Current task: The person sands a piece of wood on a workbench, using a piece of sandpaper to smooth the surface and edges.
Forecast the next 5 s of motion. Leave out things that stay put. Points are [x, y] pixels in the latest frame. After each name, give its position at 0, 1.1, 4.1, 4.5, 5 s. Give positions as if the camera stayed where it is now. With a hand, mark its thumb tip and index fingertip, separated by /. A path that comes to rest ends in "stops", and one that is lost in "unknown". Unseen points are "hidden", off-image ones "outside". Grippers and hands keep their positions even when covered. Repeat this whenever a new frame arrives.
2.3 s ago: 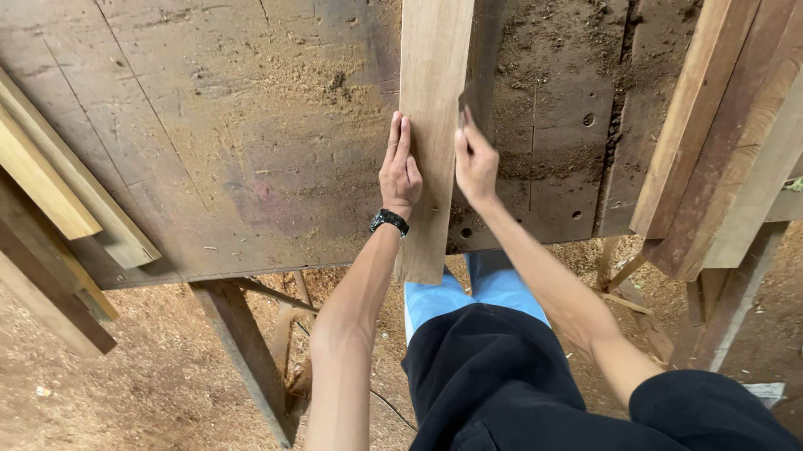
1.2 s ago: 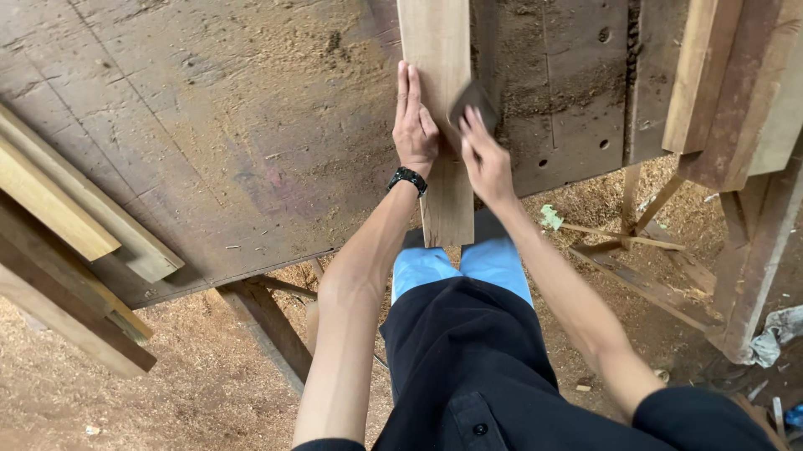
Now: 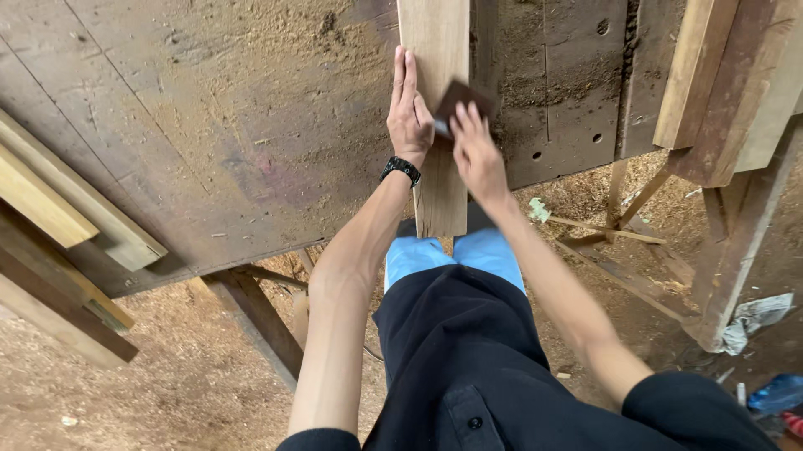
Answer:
long pale wooden plank: [435, 53] [435, 83] outside outside [432, 13]
dark sandpaper piece: [463, 108] hidden hidden [471, 56] [465, 31]
right hand: [458, 135]/[453, 117] [461, 39]/[458, 28] outside [466, 90]/[461, 70] [468, 73]/[462, 48]

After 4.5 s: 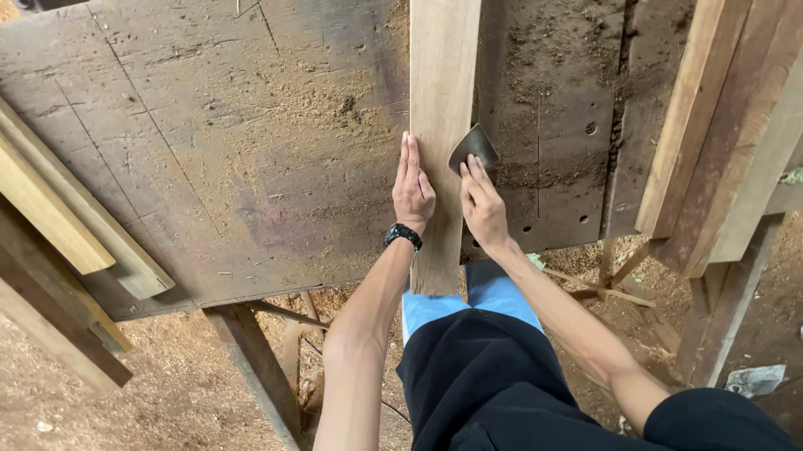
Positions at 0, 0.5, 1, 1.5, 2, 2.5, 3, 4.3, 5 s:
long pale wooden plank: [442, 90] [442, 114] [459, 156] [452, 164] [462, 140] [449, 110] [450, 97] [459, 117] [459, 107]
dark sandpaper piece: [473, 150] [470, 130] [493, 148] [484, 215] [505, 160] [485, 150] [482, 133] [498, 202] [492, 204]
left hand: [415, 171]/[409, 134] [422, 172]/[416, 135] [428, 160]/[418, 133] [434, 232]/[414, 201] [463, 178]/[440, 148] [444, 174]/[419, 153] [443, 178]/[419, 158] [453, 186]/[426, 155] [454, 186]/[427, 153]
right hand: [466, 178]/[463, 160] [469, 164]/[465, 143] [485, 163]/[481, 159] [471, 236]/[473, 222] [496, 185]/[500, 165] [490, 175]/[488, 166] [486, 153]/[469, 130] [483, 214]/[488, 191] [477, 217]/[482, 191]

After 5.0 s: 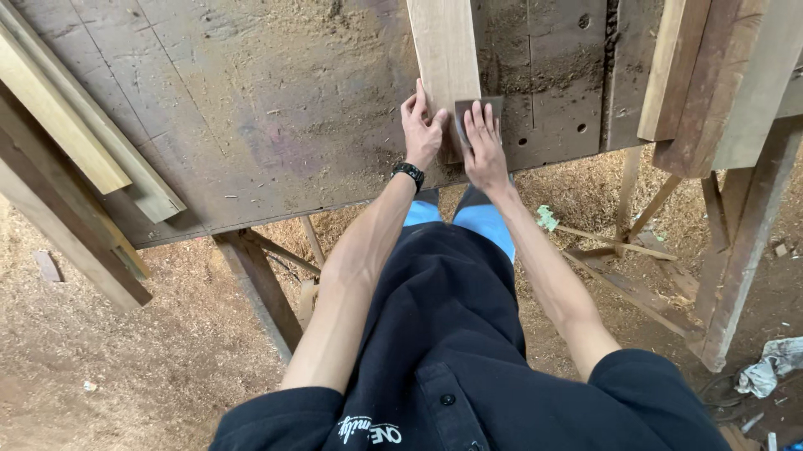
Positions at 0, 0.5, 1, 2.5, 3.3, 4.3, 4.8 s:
long pale wooden plank: [443, 33] [444, 33] [443, 43] [439, 83] [432, 57] [430, 23] [429, 32]
dark sandpaper piece: [478, 120] [483, 138] [475, 90] [463, 118] [460, 111] [469, 110] [473, 129]
left hand: [444, 114]/[417, 80] [444, 114]/[417, 81] [443, 112]/[416, 81] [428, 106]/[406, 87] stops
right hand: [465, 136]/[467, 108] [471, 147]/[473, 119] [467, 112]/[472, 83] [454, 135]/[461, 108] [454, 134]/[462, 105] [462, 119]/[468, 96] [466, 135]/[467, 116]

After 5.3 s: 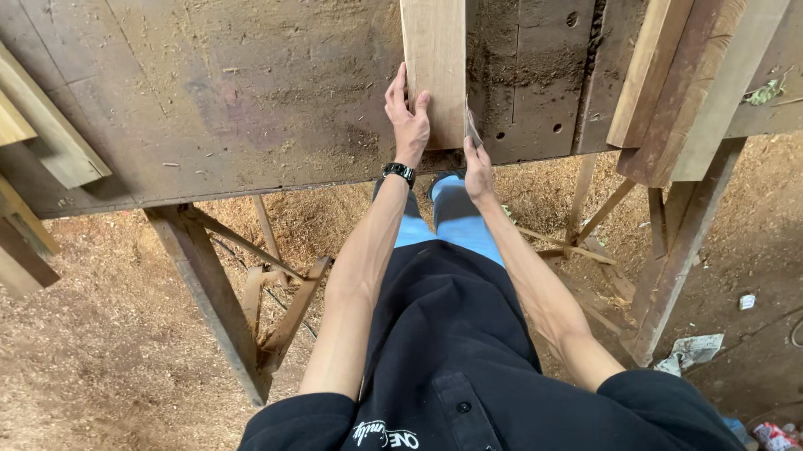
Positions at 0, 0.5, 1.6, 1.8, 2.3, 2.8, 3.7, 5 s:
long pale wooden plank: [434, 30] [432, 52] [427, 43] [429, 19] outside [423, 5] [429, 89] hidden
dark sandpaper piece: [472, 128] [467, 147] [458, 95] [457, 119] outside [457, 9] [449, 126] [451, 122]
left hand: [427, 97]/[403, 70] [423, 93]/[399, 68] [413, 88]/[393, 65] [413, 88]/[395, 63] [418, 83]/[400, 57] [415, 89]/[396, 63] [397, 84]/[392, 71] unknown
right hand: [468, 136]/[464, 122] [461, 155]/[462, 131] [448, 115]/[460, 87] [444, 139]/[451, 108] outside outside [436, 145]/[442, 119] [436, 143]/[451, 117]

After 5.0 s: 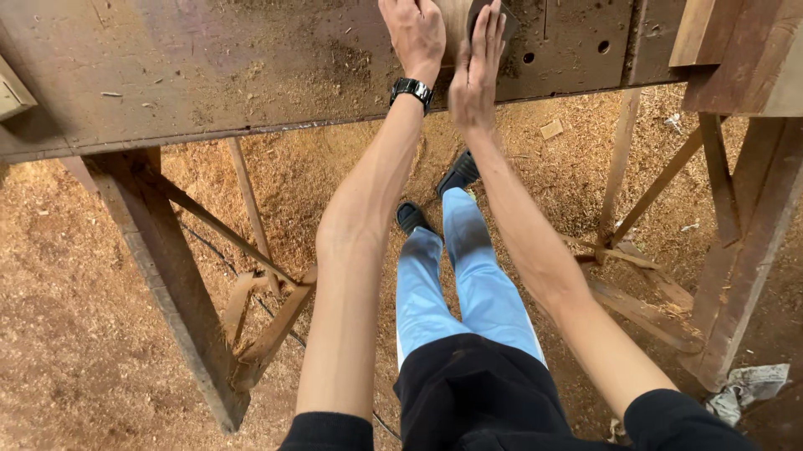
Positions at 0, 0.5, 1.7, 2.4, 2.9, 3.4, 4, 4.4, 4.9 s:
dark sandpaper piece: [489, 20] [487, 19] outside outside outside outside outside outside outside
right hand: [469, 52]/[488, 14] [469, 53]/[486, 16] outside outside outside outside outside outside outside

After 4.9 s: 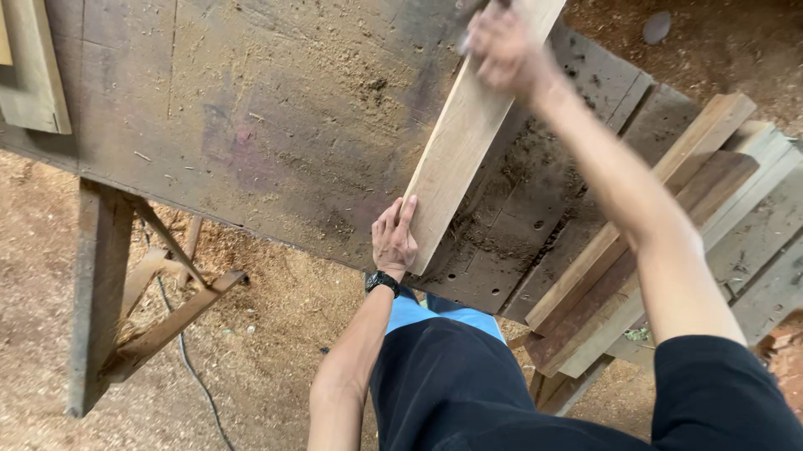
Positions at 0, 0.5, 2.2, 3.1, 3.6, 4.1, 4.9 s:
long pale wooden plank: [479, 108] [494, 92] [501, 71] [483, 96] [418, 109] [452, 70] [471, 79]
dark sandpaper piece: [477, 30] [485, 3] [458, 109] [455, 110] [500, 221] [457, 226] [439, 216]
left hand: [404, 227]/[411, 198] [409, 227]/[416, 199] [408, 230]/[414, 199] [406, 227]/[411, 204] [401, 232]/[367, 203] [411, 211]/[375, 175] [413, 203]/[394, 178]
right hand: [472, 86]/[459, 61] [490, 28]/[495, 29] [474, 127]/[455, 118] [463, 126]/[448, 118] [537, 222]/[511, 209] [484, 221]/[465, 213] [464, 212]/[448, 206]

